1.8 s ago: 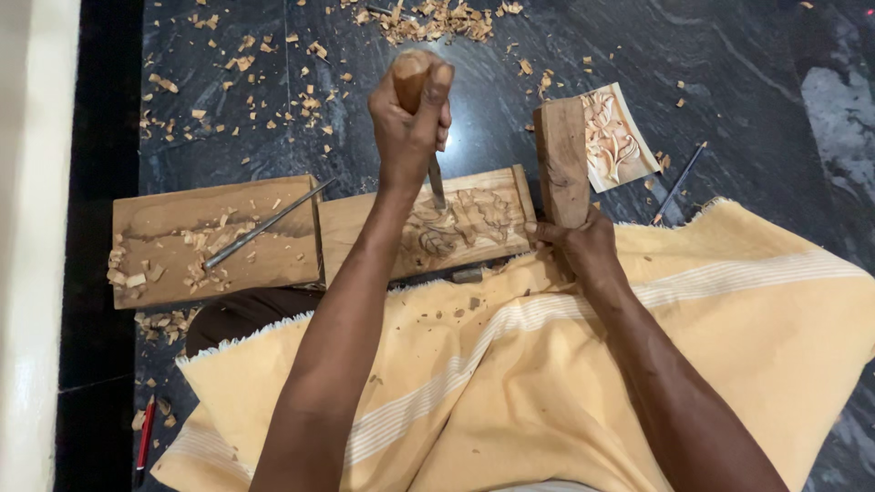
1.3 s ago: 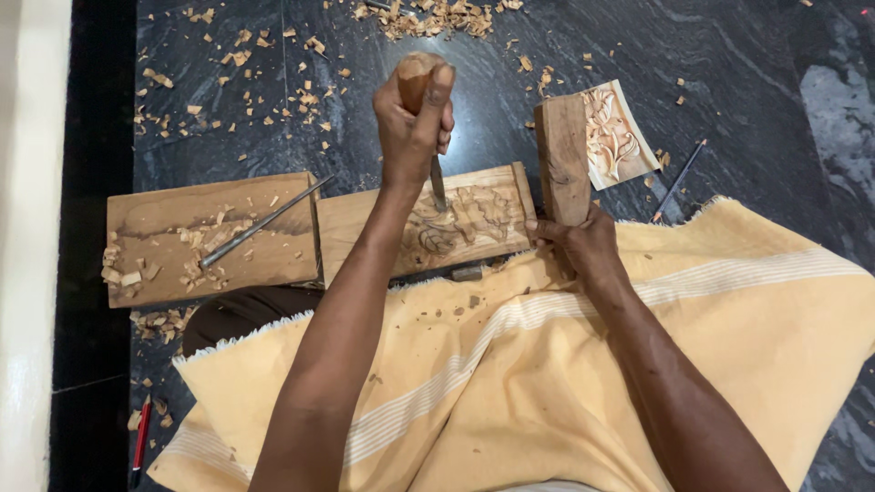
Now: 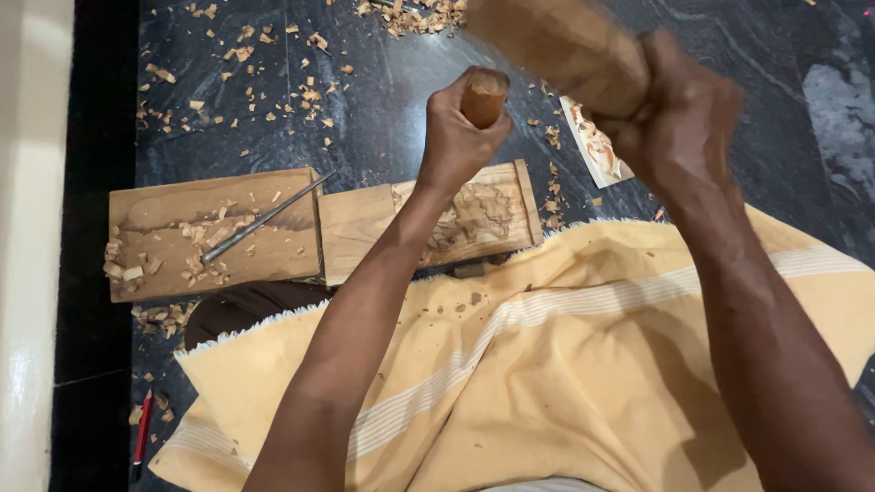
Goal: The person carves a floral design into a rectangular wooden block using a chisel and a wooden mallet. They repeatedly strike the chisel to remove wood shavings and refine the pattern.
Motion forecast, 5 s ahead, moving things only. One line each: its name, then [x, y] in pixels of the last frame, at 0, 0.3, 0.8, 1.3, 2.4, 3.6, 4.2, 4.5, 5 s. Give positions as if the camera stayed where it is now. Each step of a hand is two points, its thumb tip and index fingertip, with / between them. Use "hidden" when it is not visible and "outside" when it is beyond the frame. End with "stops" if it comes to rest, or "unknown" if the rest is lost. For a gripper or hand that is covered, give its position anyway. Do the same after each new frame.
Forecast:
wooden-handled chisel: [477, 116] [476, 117] [309, 171] [316, 172] [334, 188] [350, 194] stops
wooden mallet: [574, 52] [571, 72] [564, 155] [553, 153] [558, 152] [564, 149] [564, 148] [549, 106] [357, 11]
left hand: [509, 110]/[507, 90] [505, 113]/[508, 95] [267, 89]/[266, 101] [264, 107]/[272, 118] [284, 135]/[283, 144] [308, 145]/[314, 158] [311, 146]/[316, 155] [321, 155]/[319, 150] [322, 160]/[319, 151]
right hand: [598, 103]/[633, 75] [595, 110]/[630, 90] [543, 215]/[555, 202] [536, 212]/[553, 190] [538, 213]/[558, 193] [543, 205]/[556, 192] [544, 207]/[557, 192] [540, 175]/[566, 133] [385, 91]/outside

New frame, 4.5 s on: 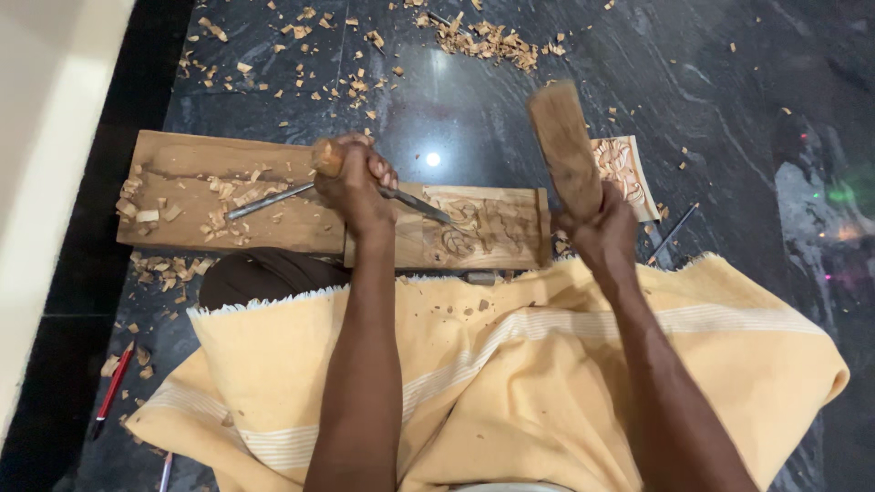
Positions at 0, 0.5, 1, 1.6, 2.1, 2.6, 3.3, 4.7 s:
wooden mallet: [570, 156] [461, 32] [419, 12] [255, 79] [247, 63] [268, 82] [287, 106] [275, 96]
left hand: [361, 147]/[361, 142] [360, 152]/[359, 144] [360, 148]/[357, 147] [356, 153]/[348, 152] [363, 140]/[359, 146] [374, 145]/[370, 147] [370, 156]/[367, 157] [378, 159]/[375, 158]
right hand: [550, 214]/[579, 183] [458, 105]/[495, 9] [408, 71]/outside [321, 78]/[272, 34] [343, 85]/[351, 30] [357, 85]/[337, 31] [359, 96]/[318, 51] [356, 95]/[331, 50]

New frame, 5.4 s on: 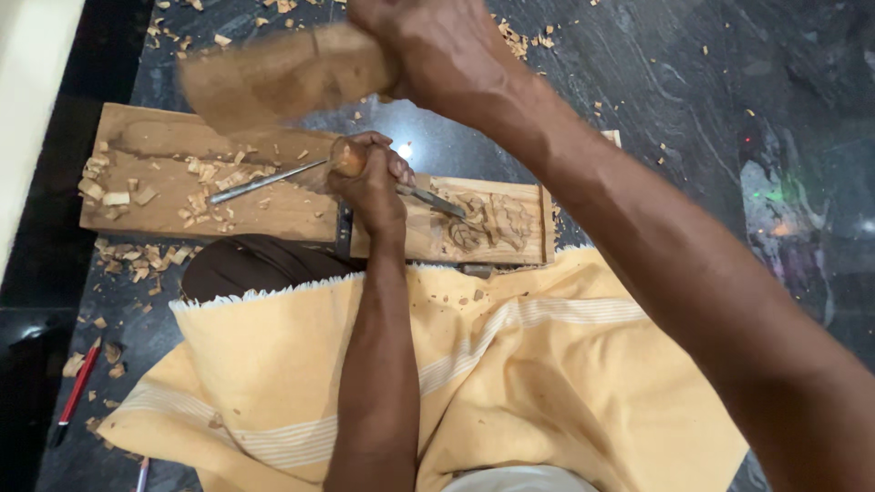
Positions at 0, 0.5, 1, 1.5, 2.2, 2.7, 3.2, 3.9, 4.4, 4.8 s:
wooden-handled chisel: [396, 186] [403, 186] [364, 170] [382, 179] [404, 192] [419, 189] [406, 194] [417, 196] stops
wooden mallet: [298, 75] [324, 84] [593, 157] [569, 189] [570, 188] [547, 48] [334, 126] [372, 145] [380, 144] [365, 117]
left hand: [383, 144]/[380, 141] [392, 144]/[388, 144] [344, 118]/[332, 118] [354, 133]/[350, 134] [388, 155]/[382, 147] [412, 153]/[405, 146] [394, 161]/[387, 157] [403, 159]/[401, 162] [406, 163]/[399, 153] [412, 164]/[405, 155]
right hand: [384, 65]/[367, 28] [402, 63]/[399, 42] [560, 207]/[591, 195] [530, 233]/[554, 224] [534, 232]/[553, 220] [512, 91]/[563, 6] [408, 82]/[390, 57] [419, 101]/[427, 76] [427, 99]/[430, 74] [433, 87]/[432, 62]

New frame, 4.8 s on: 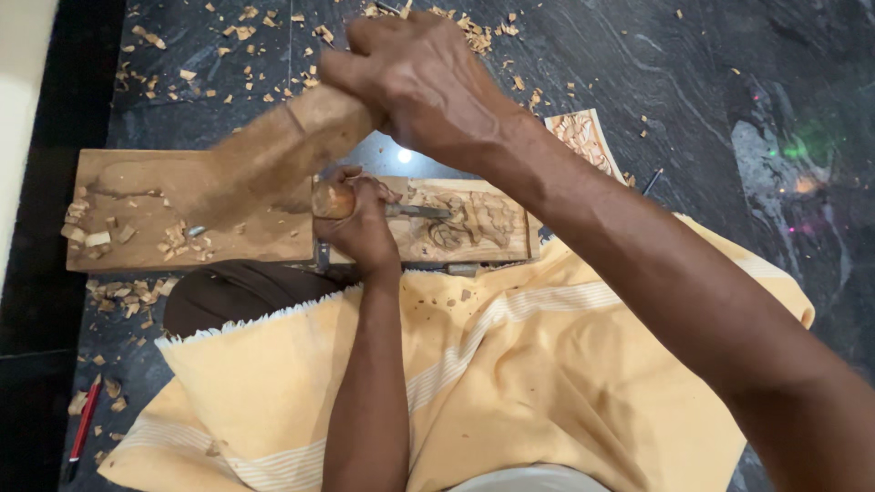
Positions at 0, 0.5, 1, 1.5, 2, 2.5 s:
wooden-handled chisel: [381, 208] [387, 207] [402, 225] [402, 235] [412, 252] hidden
wooden mallet: [280, 150] [313, 158] [353, 208] [360, 254] [389, 289] [410, 301]
left hand: [368, 180]/[358, 172] [380, 176]/[371, 173] [404, 206]/[386, 200] [415, 219]/[380, 208] [425, 228]/[399, 222] [439, 241]/[417, 224]
right hand: [347, 106]/[339, 81] [372, 114]/[386, 88] [415, 128]/[434, 122] [401, 165]/[406, 162] [424, 201]/[425, 202] [450, 203]/[446, 204]

